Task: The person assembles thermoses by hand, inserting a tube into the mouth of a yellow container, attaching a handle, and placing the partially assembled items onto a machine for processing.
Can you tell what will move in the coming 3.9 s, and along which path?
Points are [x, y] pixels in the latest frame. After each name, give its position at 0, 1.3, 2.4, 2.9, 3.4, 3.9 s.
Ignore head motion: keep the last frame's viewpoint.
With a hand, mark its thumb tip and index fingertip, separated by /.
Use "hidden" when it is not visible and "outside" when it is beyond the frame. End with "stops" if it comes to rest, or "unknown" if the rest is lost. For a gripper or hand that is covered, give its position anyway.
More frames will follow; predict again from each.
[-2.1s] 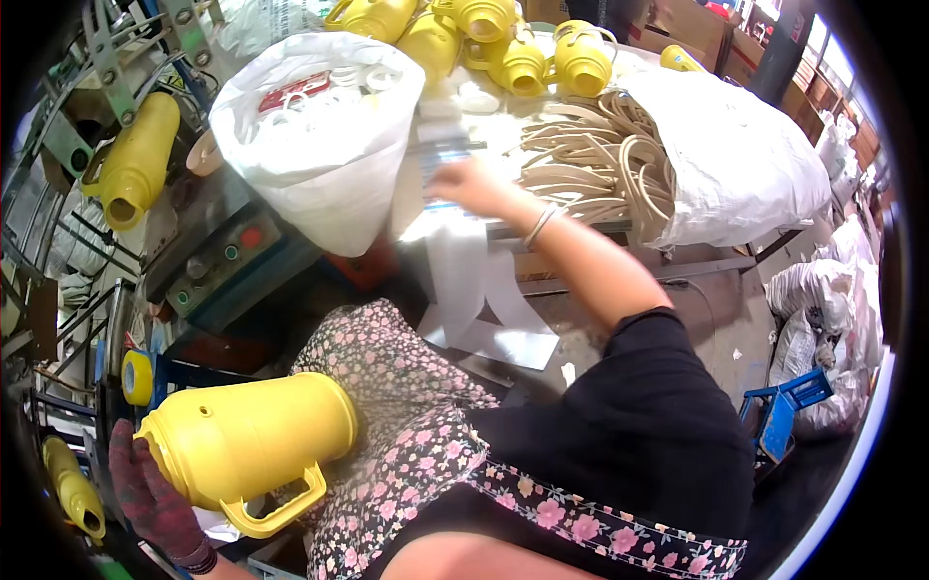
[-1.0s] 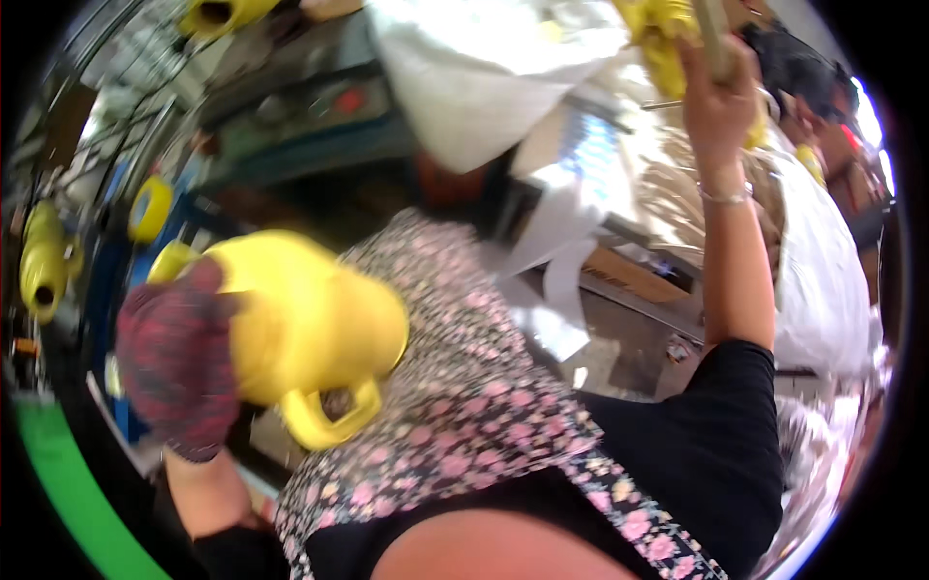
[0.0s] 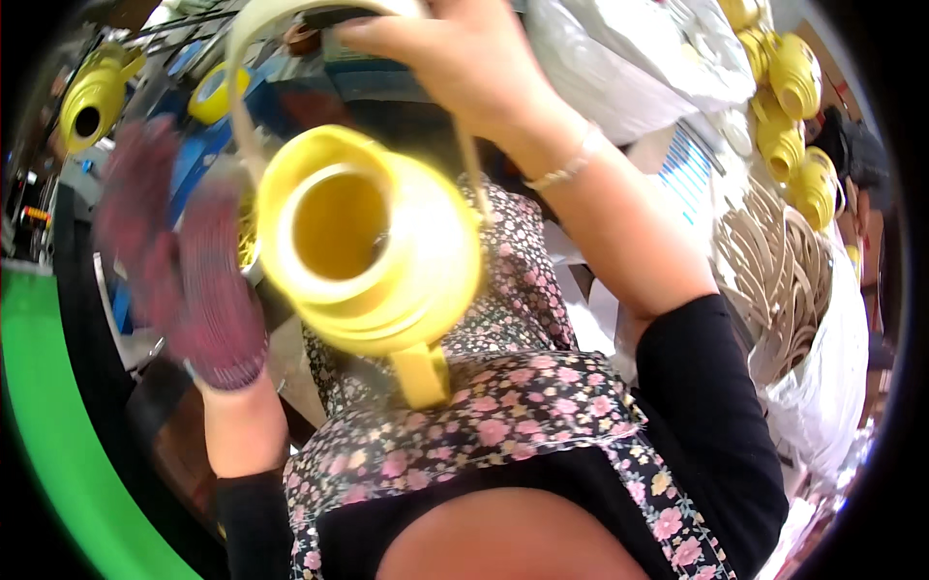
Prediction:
yellow thermos shell: [374, 246] [238, 313] [483, 264] [685, 203] [861, 170] hidden
beige curved handle: [312, 4] [322, 1] [522, 101] [692, 151] hidden hidden
left hand: [196, 178]/[156, 131] [331, 137]/[335, 118] [249, 348]/[297, 229] [358, 235]/[380, 204] [331, 234]/[330, 234] [280, 327]/[265, 309]
right hand: [349, 15]/[367, 8] [424, 235]/[456, 50] [760, 117]/[706, 63] [764, 212]/[755, 191] [853, 209]/[843, 196] [521, 205]/[524, 195]

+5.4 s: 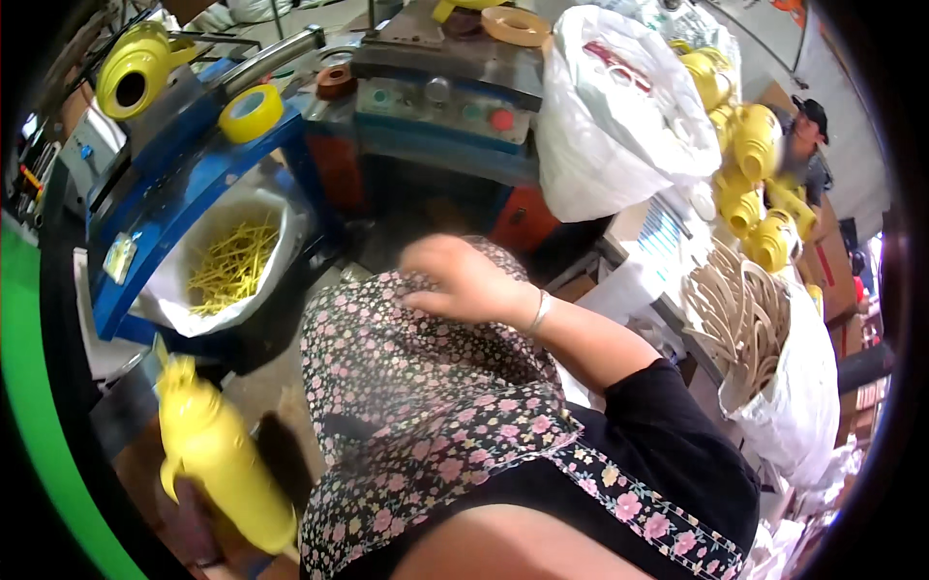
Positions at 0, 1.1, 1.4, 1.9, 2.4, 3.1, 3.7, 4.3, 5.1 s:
yellow thermos shell: [221, 457] [307, 269] [340, 281] [358, 291] [275, 225] [210, 212] [405, 330] [501, 346] [564, 387]
small knife with pale yellow grip: hidden [671, 151] [673, 129] [493, 285] [421, 234] [692, 120] [683, 130] [675, 141] [675, 141]
left hand: [182, 482]/[176, 462] [253, 339]/[228, 304] [302, 352]/[285, 317] [340, 368]/[330, 336] [246, 307]/[221, 272] [163, 279]/[151, 255] [343, 360]/[310, 280] [478, 356]/[506, 242] [522, 355]/[574, 265]
right hand: [413, 304]/[409, 270] [664, 136]/[674, 135] [673, 132]/[676, 132] [532, 294]/[526, 292] [480, 225]/[445, 208] [693, 141]/[699, 121] [638, 126]/[638, 128] [603, 315]/[593, 288] [555, 359]/[544, 331]

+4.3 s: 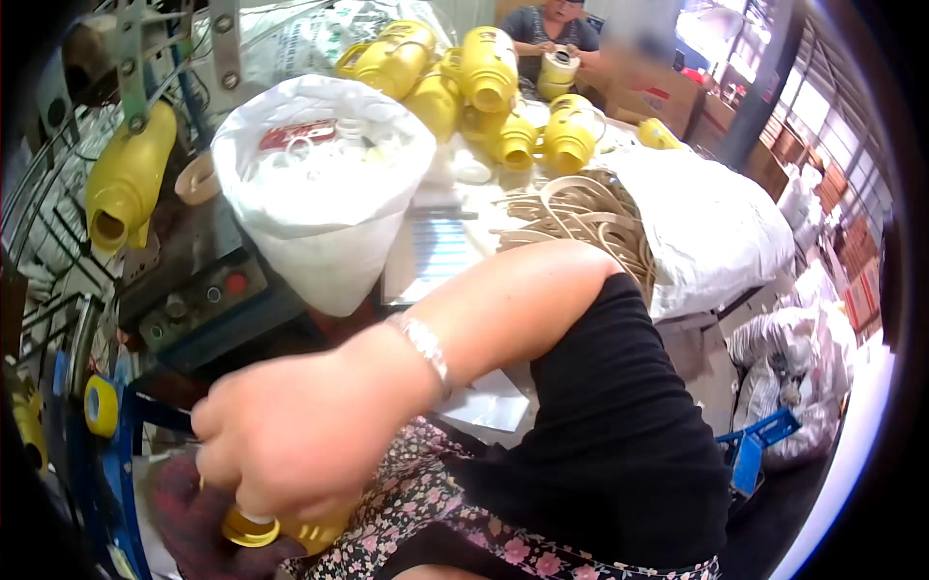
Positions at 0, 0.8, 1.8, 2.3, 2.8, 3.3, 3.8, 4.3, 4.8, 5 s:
yellow thermos shell: [298, 525] [348, 535] [221, 376] [272, 382] [267, 385] [261, 386] [275, 386] [199, 471] [102, 392] [45, 406]
small blue and white sticker: hidden hidden hidden hidden hidden [469, 293] [298, 362] [129, 462] hidden hidden
left hand: [291, 538]/[231, 469] [296, 537]/[263, 470] [294, 448]/[301, 428] [384, 458]/[393, 441] [378, 458]/[388, 441] [383, 452]/[382, 447] [398, 446]/[390, 439] [197, 431]/[171, 406] unknown
right hand: [294, 504]/[272, 491] [329, 518]/[317, 495] [477, 296]/[478, 280] [472, 289]/[471, 281] [471, 288]/[471, 279] [477, 296]/[474, 283] [310, 354]/[313, 347] [326, 457]/[266, 399] [193, 341]/[193, 322] [91, 349]/[93, 344]

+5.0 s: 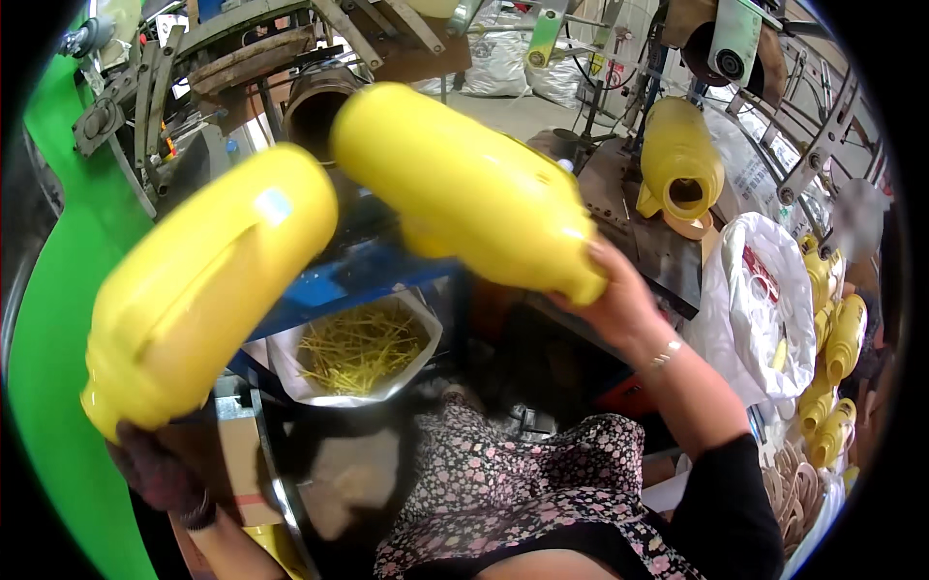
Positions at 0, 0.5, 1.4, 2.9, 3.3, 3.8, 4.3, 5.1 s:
yellow thermos shell: [679, 159] [679, 159] [679, 159] [486, 474] [569, 506] [615, 491] [654, 488] [649, 504]
yellow thermos shell: [211, 283] [265, 418] [692, 395] [695, 171] stops
yellow thermos shell: [464, 188] [324, 126] [356, 138] stops
beige curved handle: hidden hidden hidden hidden hidden hidden [857, 417] [672, 310]
left hand: [144, 427]/[123, 407] [193, 504]/[174, 484] [552, 310]/[563, 276] [306, 470]/[310, 440] [492, 519]/[497, 503] [588, 490]/[621, 461] [653, 471]/[674, 438] [617, 522]/[651, 515]
right hand: [592, 243]/[562, 225] [339, 130]/[328, 147] [725, 510]/[701, 477] [702, 226]/[673, 230] unknown

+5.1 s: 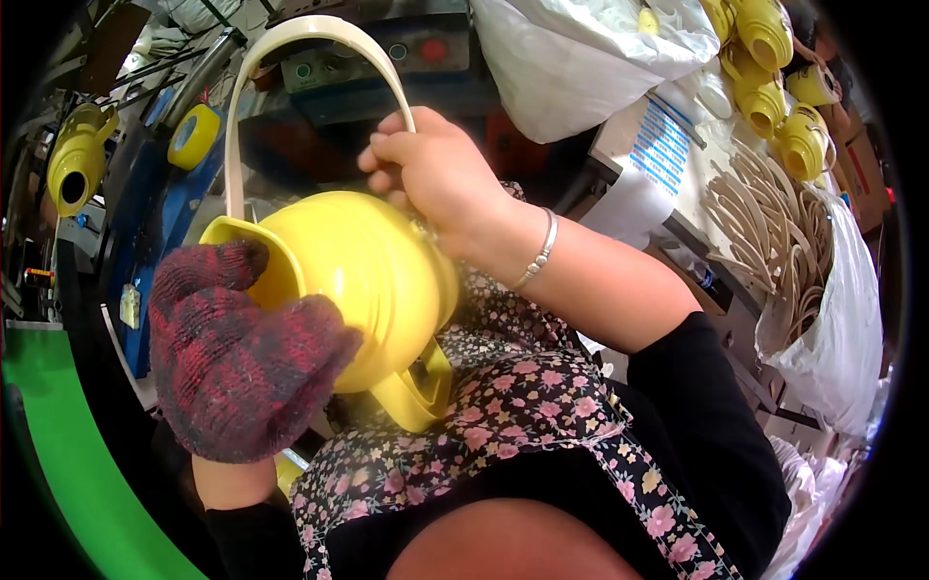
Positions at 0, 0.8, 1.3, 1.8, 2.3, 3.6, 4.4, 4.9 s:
yellow thermos shell: [348, 290] [337, 261] [361, 267] [292, 284] [472, 215] hidden hidden hidden
yellow thermos shell: hidden hidden [237, 504] [237, 504] [237, 504] [237, 504] [300, 518] [187, 414]
beige curved handle: [312, 26] [281, 84] [260, 89] [286, 51] [316, 251] hidden hidden hidden
left hand: [329, 334]/[321, 314] [207, 245]/[206, 195] [256, 172]/[285, 174] [257, 191]/[253, 158] [351, 225]/[354, 185] [315, 351]/[269, 310] [302, 520]/[294, 528] [213, 458]/[201, 455]
right hand: [377, 134]/[381, 133] [363, 151]/[360, 151] [360, 323]/[351, 87] [368, 331]/[342, 155] [605, 314]/outside [501, 212]/[503, 183] [458, 178]/[460, 168] unknown

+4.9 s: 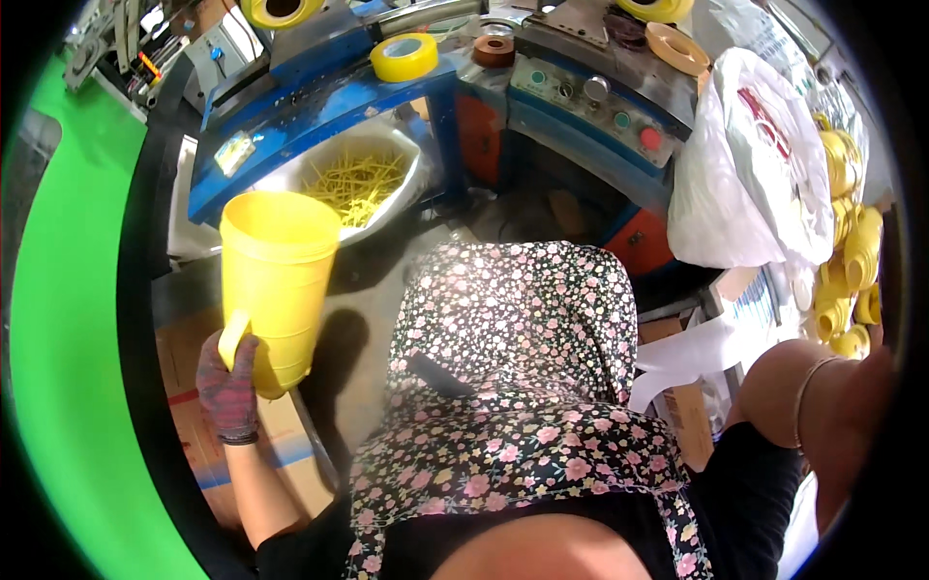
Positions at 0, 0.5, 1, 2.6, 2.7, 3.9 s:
yellow thermos shell: [276, 287] [371, 229] [745, 264] [488, 205] [489, 206] [409, 148]
small knife with pale yellow grip: [794, 213] [794, 213] [794, 213] [783, 202] [782, 200] [734, 178]
left hand: [251, 342]/[237, 331] [307, 311]/[275, 286] [364, 321]/[332, 250] [347, 265]/[325, 207] [348, 266]/[324, 209] [332, 213]/[323, 179]

